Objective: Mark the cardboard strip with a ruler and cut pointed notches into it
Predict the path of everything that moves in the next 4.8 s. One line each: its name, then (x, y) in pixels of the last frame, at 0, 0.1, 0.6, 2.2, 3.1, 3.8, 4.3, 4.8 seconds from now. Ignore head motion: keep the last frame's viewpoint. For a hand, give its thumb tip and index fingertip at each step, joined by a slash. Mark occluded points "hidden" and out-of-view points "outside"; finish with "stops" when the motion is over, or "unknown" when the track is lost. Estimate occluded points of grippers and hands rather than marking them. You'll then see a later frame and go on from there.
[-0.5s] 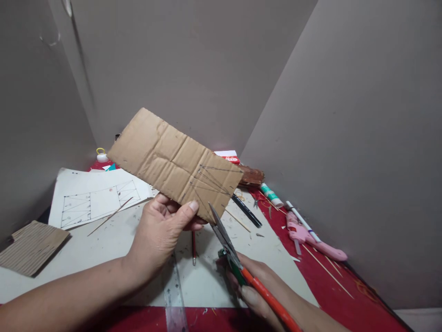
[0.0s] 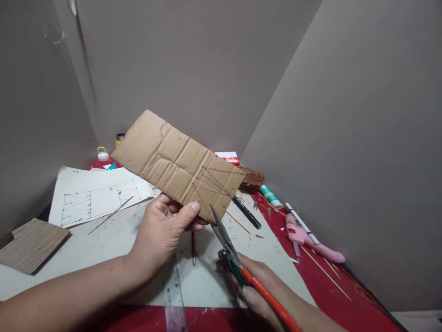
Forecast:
marked brown cardboard strip: (180, 166) (180, 167) (182, 168) (181, 169) (185, 173) (184, 176) (187, 177) (188, 179)
large scissors with red and green handles: (233, 257) (233, 257) (235, 258) (235, 261) stops
left hand: (206, 201)/(198, 198) (207, 202)/(197, 199) (208, 202)/(198, 199) (205, 200)/(204, 210) (212, 210)/(210, 220) (205, 204)/(206, 221) (206, 203)/(208, 221) (207, 207)/(210, 222)
right hand: (237, 289)/(232, 287) (239, 286)/(234, 289) (241, 283)/(237, 293) (240, 284)/(248, 300) (238, 287)/(246, 301) (238, 288)/(237, 296) (237, 287)/(248, 298) (238, 286)/(245, 297)

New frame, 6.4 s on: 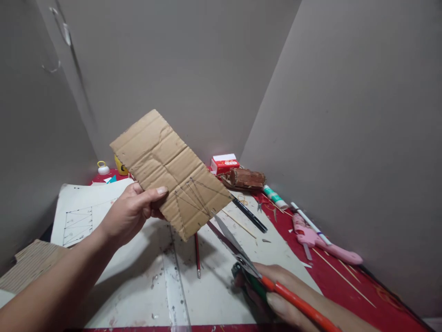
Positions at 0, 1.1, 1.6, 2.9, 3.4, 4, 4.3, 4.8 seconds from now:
marked brown cardboard strip: (170, 173) (179, 180) (183, 184) (184, 186) (175, 177) (184, 184) stops
left hand: (171, 190)/(155, 209) (179, 198)/(160, 218) (182, 199)/(161, 219) (197, 225)/(184, 231) (193, 215)/(181, 221) (201, 224)/(192, 228) (202, 228)/(193, 232) (204, 229)/(199, 231)

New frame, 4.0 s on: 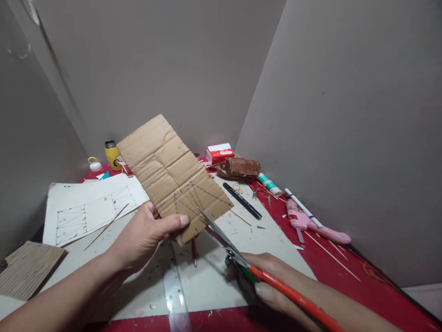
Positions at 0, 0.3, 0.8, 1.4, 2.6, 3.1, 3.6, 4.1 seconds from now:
marked brown cardboard strip: (174, 177) (176, 177) (175, 178) (176, 177) (181, 185) (182, 180) (184, 184) (186, 184)
left hand: (192, 217)/(183, 222) (193, 221)/(185, 225) (195, 222)/(191, 224) (197, 224)/(200, 207) (200, 225)/(187, 233) (200, 221)/(192, 225) (201, 229)/(190, 235) (202, 229)/(193, 234)
right hand: (257, 285)/(248, 296) (254, 289)/(253, 303) (253, 279)/(253, 299) (248, 281)/(263, 297) (243, 286)/(260, 300) (249, 287)/(264, 299) (244, 279)/(257, 299) (248, 287)/(263, 310)

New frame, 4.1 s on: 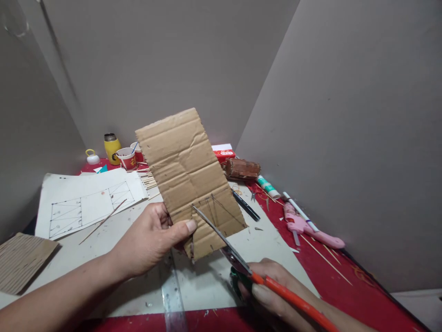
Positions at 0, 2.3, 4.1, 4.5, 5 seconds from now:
marked brown cardboard strip: (191, 181) (166, 169) (158, 169) (159, 170) (159, 173)
large scissors with red and green handles: (242, 267) (246, 262) hidden (233, 262) (235, 259)
left hand: (208, 228)/(197, 233) (173, 191)/(176, 177) (179, 198)/(175, 197) (175, 201)/(177, 196) (175, 202)/(178, 191)
right hand: (249, 288)/(262, 310) (257, 292)/(242, 265) unknown

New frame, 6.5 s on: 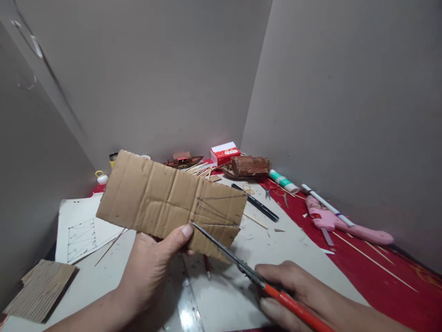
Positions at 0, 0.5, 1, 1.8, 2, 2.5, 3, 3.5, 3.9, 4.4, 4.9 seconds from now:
marked brown cardboard strip: (171, 204) (170, 204) (172, 207) (158, 195) (153, 191) (191, 218) (194, 221) (199, 220) (202, 222) (168, 184) (170, 181)
large scissors with red and green handles: (252, 276) (255, 280) (255, 278) (257, 268) (270, 260) (292, 262) (321, 264) (307, 232) (284, 230) (264, 273) (249, 277)
left hand: (192, 224)/(185, 240) (194, 224)/(186, 248) (199, 226)/(196, 226) (180, 212)/(177, 211) (170, 205)/(161, 218) (210, 239)/(203, 221) (212, 237)/(205, 222) (210, 235)/(207, 224) (210, 238)/(209, 226) (173, 203)/(171, 201) (177, 204)/(178, 196)
right hand: (255, 297)/(266, 311) (255, 304)/(270, 327) (256, 300)/(266, 315) (267, 296)/(274, 299) (267, 277)/(274, 277) unknown

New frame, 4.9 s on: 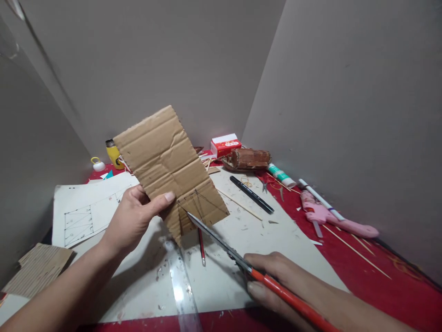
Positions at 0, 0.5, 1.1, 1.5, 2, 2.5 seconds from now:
marked brown cardboard strip: (170, 170) (166, 171) (161, 175) (178, 187) (183, 194) (184, 195)
left hand: (176, 193)/(177, 185) (177, 195)/(176, 188) (180, 199)/(180, 191) (185, 203)/(184, 198) (188, 207)/(187, 201) (192, 207)/(191, 197)
right hand: (244, 281)/(258, 302) (246, 282)/(260, 298) (244, 276)/(256, 290) (246, 282)/(259, 298) (244, 281)/(263, 309) (252, 280)/(274, 307)

